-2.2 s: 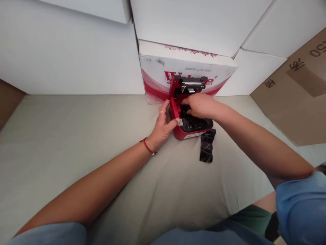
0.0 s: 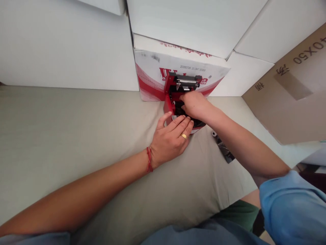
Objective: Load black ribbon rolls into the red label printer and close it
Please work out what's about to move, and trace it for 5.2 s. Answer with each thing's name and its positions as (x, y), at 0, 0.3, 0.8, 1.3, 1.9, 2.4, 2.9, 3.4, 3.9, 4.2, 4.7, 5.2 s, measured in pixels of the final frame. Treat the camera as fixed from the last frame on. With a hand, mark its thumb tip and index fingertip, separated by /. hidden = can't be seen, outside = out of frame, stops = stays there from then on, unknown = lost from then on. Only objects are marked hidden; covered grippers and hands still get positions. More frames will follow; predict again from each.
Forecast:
red label printer with black lid: (182, 102) (183, 103) (183, 104) (183, 100) (183, 101) (185, 104) (184, 108) (187, 111) (185, 112) (185, 112) (184, 107) (184, 107)
black ribbon roll: (181, 110) (183, 114) (184, 114) (184, 113) (185, 113) (186, 113) (191, 119) (191, 117) (190, 122) (190, 121) (185, 116) (185, 110)
left hand: (185, 135)/(199, 123) (184, 134)/(199, 125) (187, 131)/(193, 129) (186, 131)/(195, 127) (187, 133)/(196, 125) (185, 132)/(193, 128) (184, 132)/(192, 129) (170, 116)/(163, 96) (170, 118)/(166, 92) (170, 117)/(163, 92) (174, 119)/(167, 96) (175, 119)/(167, 96)
right hand: (185, 106)/(182, 105) (201, 80)/(194, 83) (201, 71)/(192, 79) (184, 107)/(176, 112) (188, 98)/(180, 100) (206, 69)/(194, 81) (202, 101)/(190, 108) (207, 109)/(190, 112) (203, 134)/(192, 129) (203, 134)/(193, 128) (190, 104)/(186, 111) (189, 108)/(183, 103)

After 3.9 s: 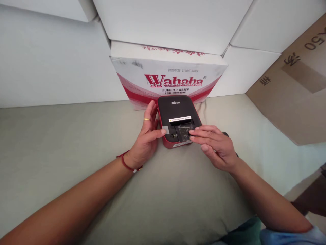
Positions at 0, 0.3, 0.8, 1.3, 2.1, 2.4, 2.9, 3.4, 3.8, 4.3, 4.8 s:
red label printer with black lid: (178, 120) (178, 121) (178, 114) (177, 115) (178, 114) (177, 114) (176, 114) (173, 111) (176, 109) (177, 111) (176, 109)
black ribbon roll: (227, 137) (227, 137) (227, 137) (227, 137) (227, 148) (226, 155) (188, 129) (182, 120) (184, 121) (180, 122) (179, 122)
black ribbon roll: (183, 132) (183, 132) (180, 124) (180, 117) (202, 178) stops
left hand: (163, 128)/(156, 100) (163, 127)/(154, 100) (167, 129)/(159, 103) (168, 129)/(159, 103) (167, 129)/(159, 103) (168, 128)/(159, 103) (165, 126)/(157, 107) (181, 147)/(192, 135) (180, 148)/(195, 137) (180, 149)/(196, 139) (181, 150)/(193, 143)
right hand: (200, 146)/(186, 141) (200, 145)/(186, 140) (184, 111)/(180, 119) (184, 115)/(178, 109) (227, 133)/(218, 132) (225, 143)/(217, 138) (194, 114)/(185, 115) (180, 111)/(176, 108) (176, 111)/(174, 108) (182, 99)/(173, 101) (180, 114)/(172, 118)

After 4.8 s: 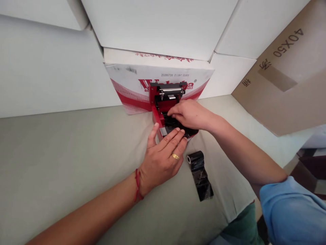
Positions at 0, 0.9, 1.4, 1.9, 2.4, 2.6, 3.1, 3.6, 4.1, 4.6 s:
red label printer with black lid: (171, 112) (172, 114) (173, 116) (175, 118) (174, 123) (175, 122) (174, 123) (174, 122) (173, 115) (172, 117)
black ribbon roll: (175, 124) (174, 125) (176, 126) (180, 128) (178, 129) (178, 129) (179, 134) (179, 133) (175, 127) (180, 123)
left hand: (179, 150)/(190, 143) (181, 150)/(189, 143) (178, 147)/(186, 146) (176, 145)/(184, 142) (167, 137)/(167, 120) (156, 127)/(149, 106) (161, 129)/(154, 104) (163, 130)/(152, 104) (166, 131)/(154, 105) (166, 131)/(155, 105)
right hand: (174, 116)/(167, 121) (185, 95)/(177, 97) (197, 69)/(180, 85) (191, 85)/(178, 102) (192, 118)/(179, 119) (196, 114)/(183, 117) (186, 134)/(181, 143) (186, 134)/(183, 143) (184, 117)/(178, 118) (176, 119)/(174, 113)

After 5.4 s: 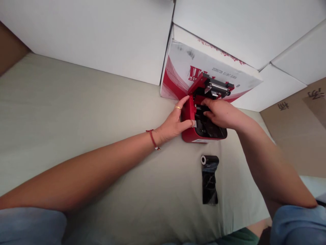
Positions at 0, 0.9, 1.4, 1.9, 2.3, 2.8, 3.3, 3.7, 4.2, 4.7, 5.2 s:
red label printer with black lid: (204, 111) (205, 113) (208, 113) (207, 114) (208, 113) (208, 112) (208, 111) (209, 115) (208, 119) stops
black ribbon roll: (205, 120) (310, 151) (229, 161) (233, 164) stops
black ribbon roll: (210, 178) (210, 178) (210, 178) (214, 181) (210, 121) (205, 116) (206, 122) (206, 123) (205, 130) (191, 189) (191, 189)
left hand: (194, 123)/(191, 96) (194, 123)/(193, 99) (194, 123)/(194, 99) (195, 121)/(192, 99) (193, 116)/(190, 100) (201, 141)/(213, 131) (201, 137)/(211, 135) (200, 136)/(211, 136) (197, 138)/(210, 135) (191, 120)/(188, 98) (188, 121)/(188, 94)
right hand: (205, 113)/(200, 107) (313, 118)/(259, 123) (230, 147)/(224, 145) (221, 173)/(210, 164) (214, 111)/(207, 105) (203, 112)/(197, 107) (247, 80)/(236, 86) (246, 86)/(227, 96) (227, 121)/(212, 118) (214, 147)/(205, 137) (215, 147)/(207, 137)

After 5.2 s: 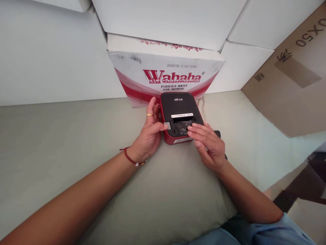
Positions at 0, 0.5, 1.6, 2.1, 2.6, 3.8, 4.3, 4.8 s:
red label printer with black lid: (181, 118) (179, 114) (178, 113) (177, 112) (177, 110) (178, 110) (178, 118) (180, 118)
black ribbon roll: (219, 137) (219, 137) (219, 137) (215, 154) (186, 124) (180, 121) (183, 124) (185, 129)
left hand: (165, 124)/(156, 97) (170, 125)/(163, 102) (170, 123)/(164, 101) (170, 124)/(163, 102) (166, 121)/(160, 104) (183, 144)/(197, 137) (181, 143)/(196, 140) (177, 142)/(194, 137)
right hand: (194, 142)/(183, 135) (183, 107)/(183, 113) (198, 163)/(192, 157) (212, 142)/(209, 136) (195, 112)/(186, 110) (189, 87)/(187, 95) (200, 74)/(188, 92) (194, 117)/(184, 115)

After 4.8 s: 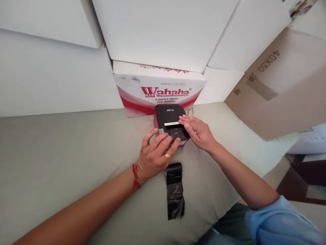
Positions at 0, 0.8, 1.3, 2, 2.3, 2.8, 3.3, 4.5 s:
red label printer with black lid: (172, 124) (173, 125) (172, 118) (173, 117) (174, 118) (173, 114) (172, 117) (172, 117)
black ribbon roll: (177, 134) (176, 134) (176, 134) (174, 122) (218, 125) (202, 149) (203, 156) (203, 156)
black ribbon roll: (175, 189) (175, 189) (175, 189) (175, 189) (175, 189) (175, 189) (190, 167) hidden
left hand: (169, 146)/(184, 140) (162, 130)/(149, 104) (163, 130)/(154, 109) (162, 131)/(155, 112) (162, 130)/(156, 112) (157, 124)/(154, 117) (133, 153)/(133, 151) (138, 155)/(142, 153)
right hand: (184, 123)/(176, 122) (188, 145)/(178, 138) (180, 117)/(176, 123) (175, 117)/(172, 114) (209, 110)/(206, 115) (196, 139)/(191, 140) (190, 160)/(181, 159) unknown

